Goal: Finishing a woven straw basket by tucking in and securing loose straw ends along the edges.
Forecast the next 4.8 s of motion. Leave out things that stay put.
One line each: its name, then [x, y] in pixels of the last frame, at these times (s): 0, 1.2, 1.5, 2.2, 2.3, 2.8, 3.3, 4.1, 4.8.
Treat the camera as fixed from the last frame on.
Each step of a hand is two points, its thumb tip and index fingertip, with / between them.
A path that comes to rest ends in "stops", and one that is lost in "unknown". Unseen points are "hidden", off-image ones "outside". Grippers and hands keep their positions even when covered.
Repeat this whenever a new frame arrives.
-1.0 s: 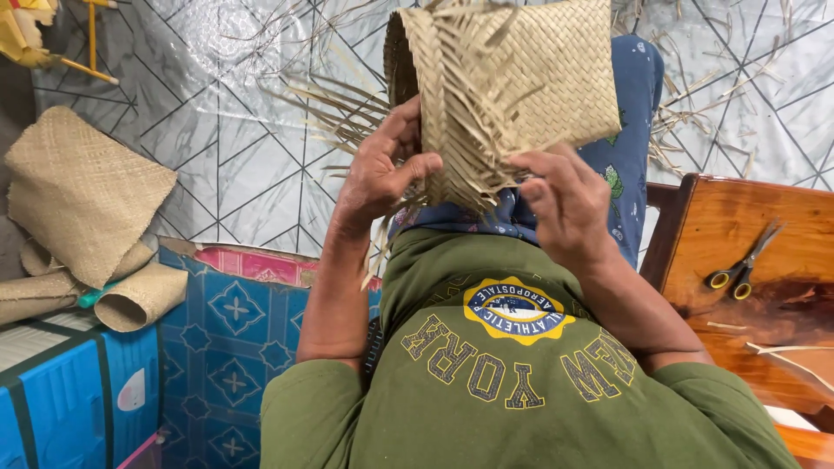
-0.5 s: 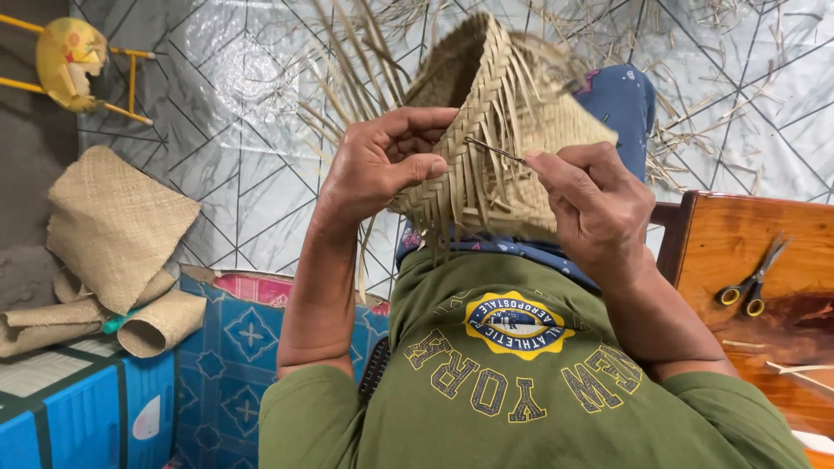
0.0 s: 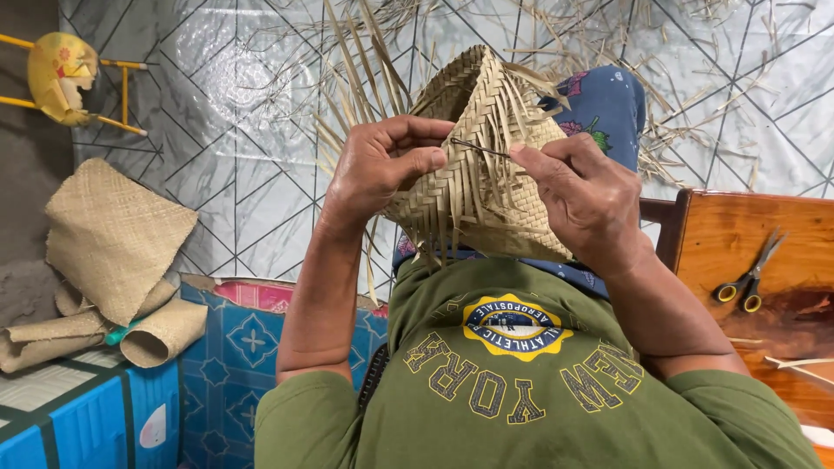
woven straw basket with loose ends: [485, 159] [493, 160] [494, 158] [499, 158] [500, 159] [502, 160] [503, 163] [492, 159] [495, 159]
thin dark metal weaving tool: [482, 150] [486, 149] [488, 149] [497, 152] [498, 150] [495, 146] [510, 132] [496, 144] [496, 143]
left hand: [443, 159]/[445, 129] [443, 159]/[441, 159] [453, 161]/[453, 146] [462, 168]/[463, 146] [462, 169]/[463, 147] [461, 170]/[464, 148] [450, 166]/[453, 150] [462, 156]/[461, 139] [467, 157]/[462, 140]
right hand: [539, 156]/[516, 156] [551, 152]/[520, 145] [547, 159]/[521, 146] [567, 155]/[536, 144] [565, 150]/[532, 146] [553, 134]/[528, 134] [559, 123]/[545, 127] [553, 139]/[527, 143] [551, 136]/[528, 141]

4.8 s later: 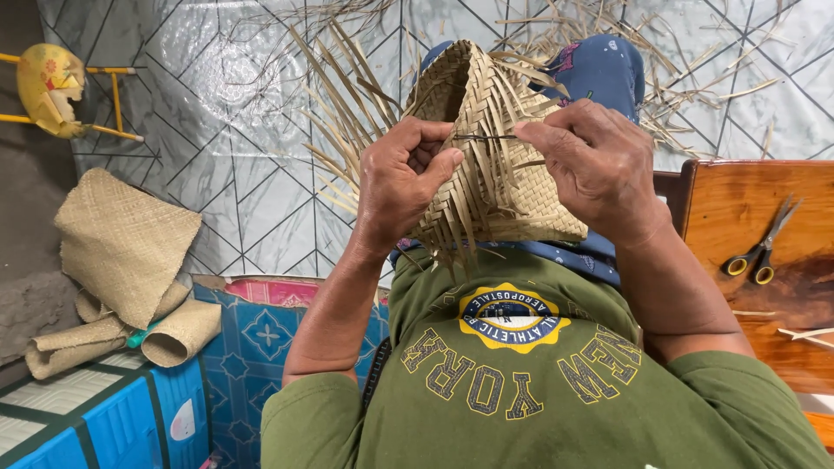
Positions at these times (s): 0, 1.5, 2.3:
woven straw basket with loose ends: [487, 152] [491, 152] [505, 155]
left hand: [457, 152]/[451, 135] [462, 164]/[450, 138] [470, 168]/[469, 136]
right hand: [543, 125]/[519, 132] [555, 135]/[528, 127] [546, 104]/[522, 121]

